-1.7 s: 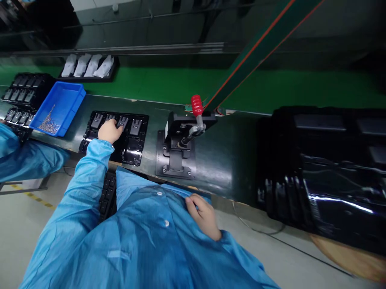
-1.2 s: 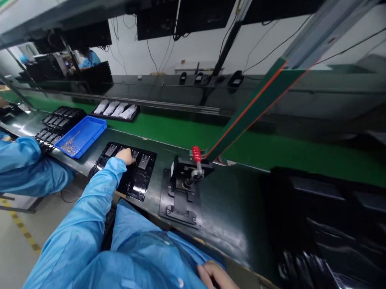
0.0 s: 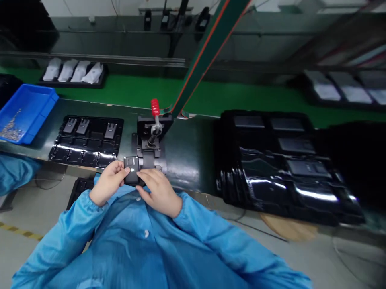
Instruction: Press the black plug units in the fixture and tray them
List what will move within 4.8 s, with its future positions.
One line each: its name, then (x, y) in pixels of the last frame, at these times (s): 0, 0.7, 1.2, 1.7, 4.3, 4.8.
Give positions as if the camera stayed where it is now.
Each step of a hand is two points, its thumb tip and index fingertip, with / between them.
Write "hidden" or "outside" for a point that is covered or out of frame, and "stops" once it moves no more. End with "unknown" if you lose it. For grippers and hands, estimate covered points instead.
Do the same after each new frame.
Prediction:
black plug unit: (131, 169) (152, 160) (151, 158) (156, 159) hidden (149, 159)
left hand: (130, 167)/(124, 171) (150, 160)/(141, 167) (148, 159)/(141, 166) (132, 172)/(128, 178) unknown
right hand: (137, 185)/(135, 174) (154, 173)/(152, 164) (153, 171)/(151, 162) (169, 139)/(168, 127) unknown

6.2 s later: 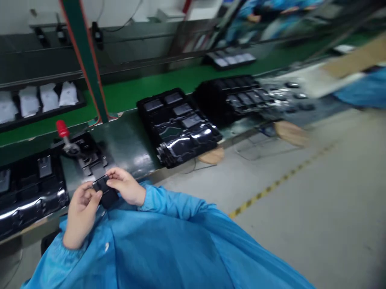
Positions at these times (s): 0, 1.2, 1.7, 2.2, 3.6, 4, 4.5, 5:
black plug unit: (106, 191) (170, 110) (161, 119) stops
black plug unit: (3, 180) (3, 180) (3, 180) (3, 180) (73, 187) (99, 175) (100, 173) (94, 173)
left hand: (102, 189)/(94, 183) (110, 189)/(107, 185) (68, 212)/(69, 207) outside (70, 186)/(67, 192) (98, 175)/(94, 184) (99, 173)/(96, 184) (86, 192)/(87, 199)
right hand: (105, 184)/(107, 176) (177, 105)/(181, 104) unknown

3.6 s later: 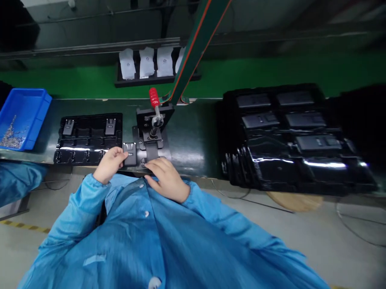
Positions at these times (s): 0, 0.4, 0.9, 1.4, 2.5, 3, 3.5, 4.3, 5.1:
black plug unit: (130, 154) (152, 154) (152, 152) (153, 151) (153, 151) (153, 151) (153, 151) (153, 151) (162, 176)
red-handled press lever: (154, 97) (154, 97) (154, 97) (154, 97) hidden hidden (170, 134) (152, 97) (152, 97)
left hand: (128, 152)/(123, 156) (151, 154)/(144, 159) (152, 152)/(144, 160) (138, 163)/(135, 169) (180, 150)/(177, 155) (183, 170)/(166, 179) (140, 151)/(143, 141) (149, 151)/(145, 148) (157, 174)/(149, 164)
right hand: (146, 176)/(143, 167) (156, 168)/(154, 160) (158, 163)/(154, 156) (184, 125)/(183, 118) unknown

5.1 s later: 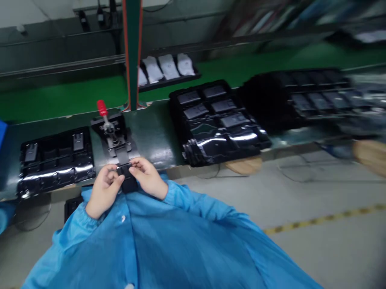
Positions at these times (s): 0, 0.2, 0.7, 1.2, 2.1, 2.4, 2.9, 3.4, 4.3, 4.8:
black plug unit: (127, 177) (132, 179) (187, 176) (266, 130) hidden hidden hidden hidden hidden hidden
left hand: (123, 176)/(116, 169) (129, 176)/(121, 168) (177, 172)/(168, 159) (162, 167)/(153, 160) (100, 179)/(101, 176) (46, 182)/(45, 180) (44, 169)/(39, 169) (40, 170)/(36, 173) (40, 155)/(33, 154) (33, 150)/(31, 156)
right hand: (126, 169)/(128, 165) (133, 168)/(134, 166) (188, 169)/(187, 163) (269, 127)/(275, 128) (192, 158)/(191, 158) (126, 195)/(125, 200) (123, 184)/(126, 189) (136, 192)/(139, 193) (131, 184)/(134, 187) (133, 185)/(134, 187)

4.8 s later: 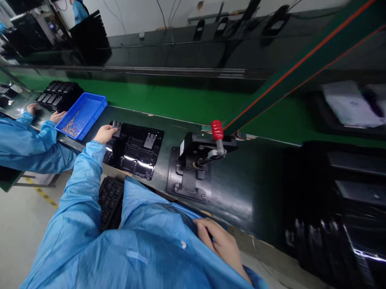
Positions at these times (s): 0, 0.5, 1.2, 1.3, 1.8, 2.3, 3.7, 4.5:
black plug unit: (116, 129) (152, 165) (189, 194) (191, 192) (196, 183) (194, 181) (194, 182) (202, 185)
left hand: (118, 129)/(114, 133) (151, 166)/(148, 164) (185, 195)/(171, 197) (186, 194)/(171, 195) (193, 186)/(179, 189) (189, 182)/(176, 185) (187, 189)/(180, 184) (174, 196)/(176, 196)
right hand: (197, 223)/(191, 223) (178, 197)/(175, 200) (187, 194)/(192, 199) (189, 193)/(193, 197) (196, 181)/(197, 188) (192, 179)/(198, 188) (194, 193)/(197, 190) (245, 188)/(241, 181)

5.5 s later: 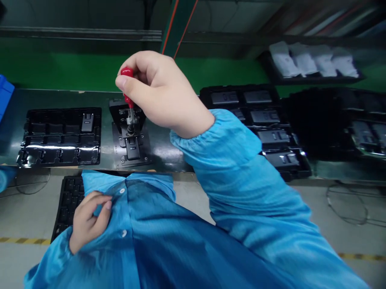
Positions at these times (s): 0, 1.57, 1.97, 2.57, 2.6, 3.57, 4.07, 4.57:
black plug unit: (133, 148) (133, 148) (133, 148) (134, 147) (134, 147) (134, 170) (141, 173) (147, 174)
right hand: (116, 80)/(126, 88) (115, 162)/(117, 158) (118, 156)/(120, 150) (156, 107)/(152, 110) (157, 114)/(155, 116) (138, 163)/(138, 156) (146, 166)/(147, 161) (151, 166)/(152, 161)

